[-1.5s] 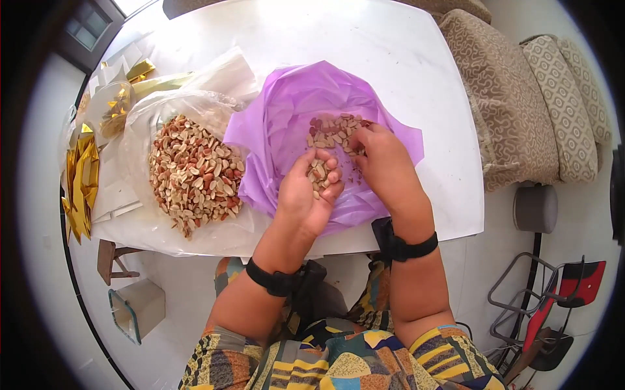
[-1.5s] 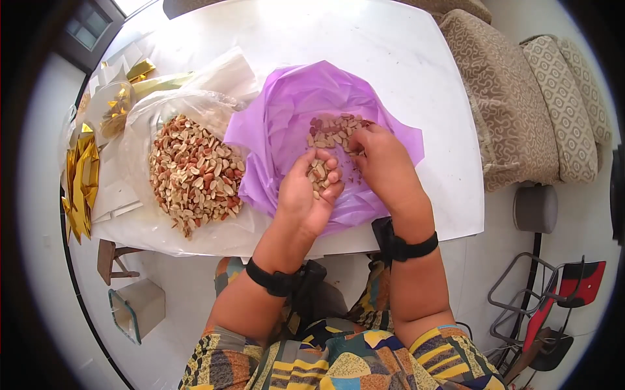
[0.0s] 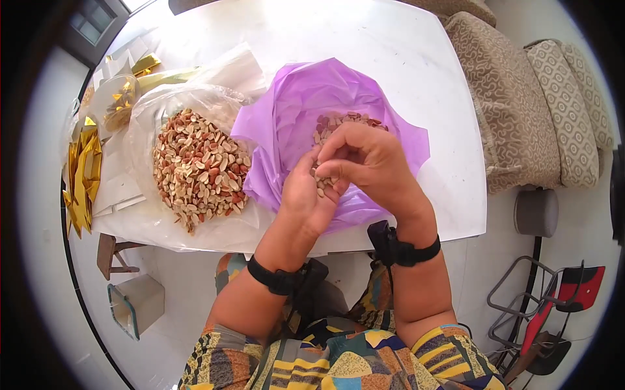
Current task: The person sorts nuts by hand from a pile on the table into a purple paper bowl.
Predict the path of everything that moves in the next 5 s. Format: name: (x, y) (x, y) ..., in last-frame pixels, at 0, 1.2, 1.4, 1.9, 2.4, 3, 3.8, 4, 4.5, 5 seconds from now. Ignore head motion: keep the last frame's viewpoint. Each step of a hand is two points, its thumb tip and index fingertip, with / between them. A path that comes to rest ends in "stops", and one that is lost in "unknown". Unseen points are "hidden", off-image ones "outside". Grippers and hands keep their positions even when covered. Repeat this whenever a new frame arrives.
handful of nut pieces: (322, 180) (323, 175) (327, 174) (326, 174) (326, 175) (328, 180) (313, 162) (314, 163) (330, 172) (330, 173)
left hand: (315, 145)/(335, 140) (315, 150)/(330, 152) (316, 149)/(334, 150) (319, 150)/(332, 153) (318, 150)/(333, 152) (318, 146)/(337, 140) (304, 136)/(319, 137) (306, 136)/(319, 137) (325, 147)/(336, 150) (323, 149)/(336, 153)
right hand: (323, 168)/(327, 161) (362, 151)/(361, 143) (351, 152)/(350, 145) (367, 163)/(367, 151) (369, 142)/(368, 137) (337, 165)/(335, 158) (391, 175)/(384, 163) (394, 179)/(391, 170) (372, 176)/(370, 171) (379, 149)/(377, 130)

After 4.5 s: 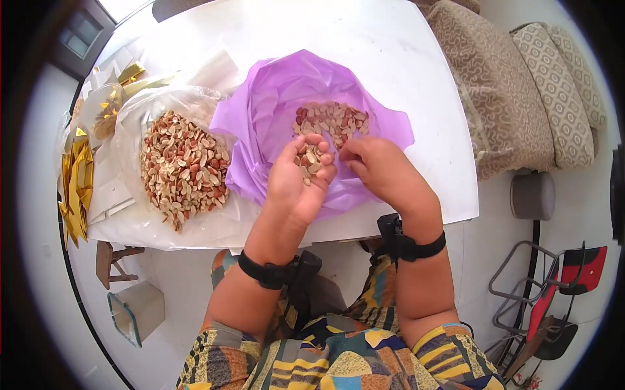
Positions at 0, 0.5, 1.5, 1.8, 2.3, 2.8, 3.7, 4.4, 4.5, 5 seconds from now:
right hand: (352, 162)/(350, 158) (358, 135)/(354, 117) (357, 139)/(352, 133) (345, 143)/(346, 136) (346, 144)/(340, 130) (350, 141)/(346, 134) (358, 141)/(355, 118) (362, 135)/(357, 127) (358, 132)/(354, 124) (349, 132)/(346, 119)

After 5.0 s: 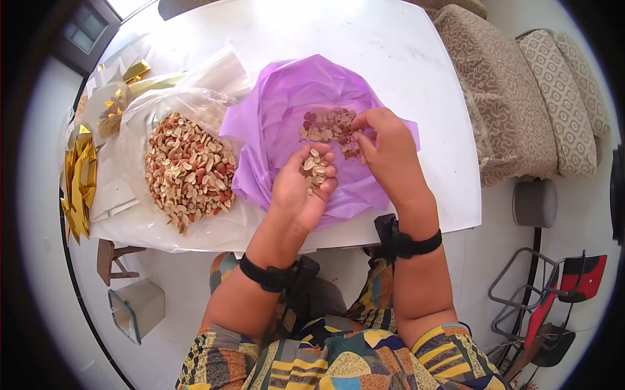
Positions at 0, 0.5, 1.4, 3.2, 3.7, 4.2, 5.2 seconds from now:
handful of nut pieces: (313, 171) (314, 170) (317, 170) hidden (328, 165) stops
right hand: (357, 140)/(355, 127) (360, 150)/(355, 136) (353, 135)/(351, 129) (356, 154)/(354, 146) (358, 146)/(355, 140) (332, 153)/(327, 144) (362, 150)/(357, 143)

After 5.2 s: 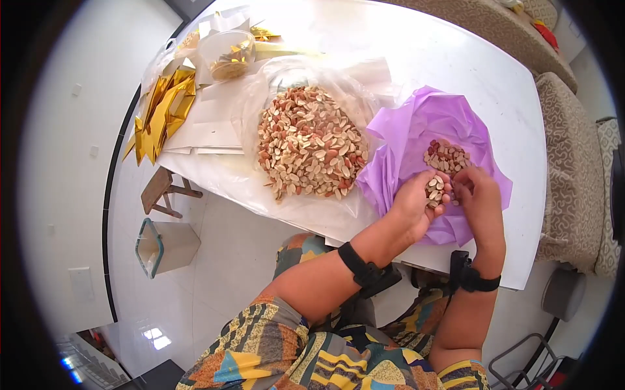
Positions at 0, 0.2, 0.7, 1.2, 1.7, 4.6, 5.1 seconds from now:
right hand: (462, 189)/(461, 181) (464, 177)/(465, 169) (457, 183)/(459, 174) (457, 194)/(457, 185) (460, 183)/(460, 176) (460, 186)/(460, 181) (460, 198)/(464, 185)

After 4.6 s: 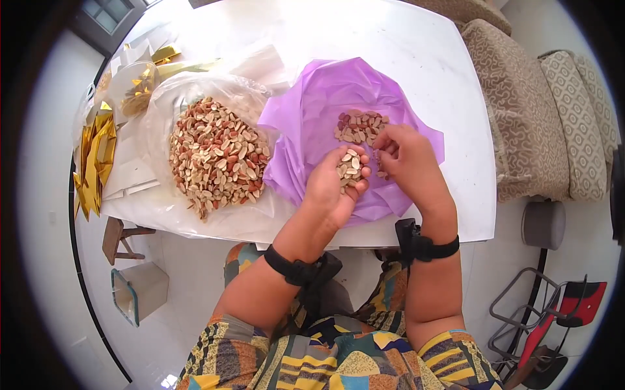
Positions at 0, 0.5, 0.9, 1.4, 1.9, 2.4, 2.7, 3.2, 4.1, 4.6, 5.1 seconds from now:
right hand: (385, 154)/(382, 148) (389, 166)/(390, 150) (383, 167)/(384, 158) (380, 159)/(380, 153) (384, 167)/(386, 155) (384, 165)/(382, 159) (386, 157)/(385, 151) (388, 164)/(390, 155) (384, 161)/(384, 155) (370, 155)/(369, 146) (378, 162)/(375, 148)

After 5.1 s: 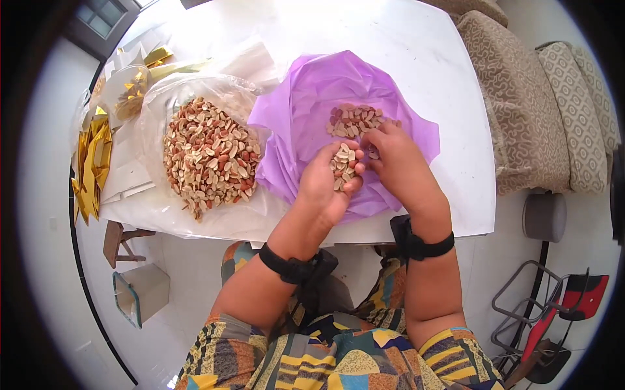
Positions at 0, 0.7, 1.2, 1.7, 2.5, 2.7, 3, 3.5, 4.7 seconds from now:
right hand: (372, 157)/(369, 143) (373, 153)/(370, 143) (366, 145)/(362, 129) (379, 151)/(375, 136) (368, 148)/(366, 141) (372, 142)/(371, 128) (381, 143)/(380, 115) (388, 143)/(380, 129) (380, 147)/(376, 133)

